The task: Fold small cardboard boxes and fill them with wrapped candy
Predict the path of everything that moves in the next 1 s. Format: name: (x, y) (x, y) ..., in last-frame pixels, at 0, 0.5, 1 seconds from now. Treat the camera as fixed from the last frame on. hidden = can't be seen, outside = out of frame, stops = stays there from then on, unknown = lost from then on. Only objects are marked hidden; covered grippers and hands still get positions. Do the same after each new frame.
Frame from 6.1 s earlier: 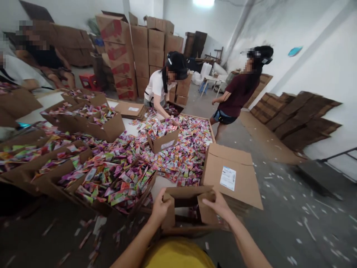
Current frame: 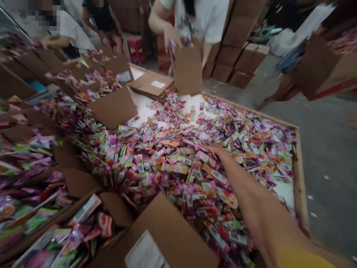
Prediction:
bunch of wrapped candy: (204, 175) (194, 229) outside

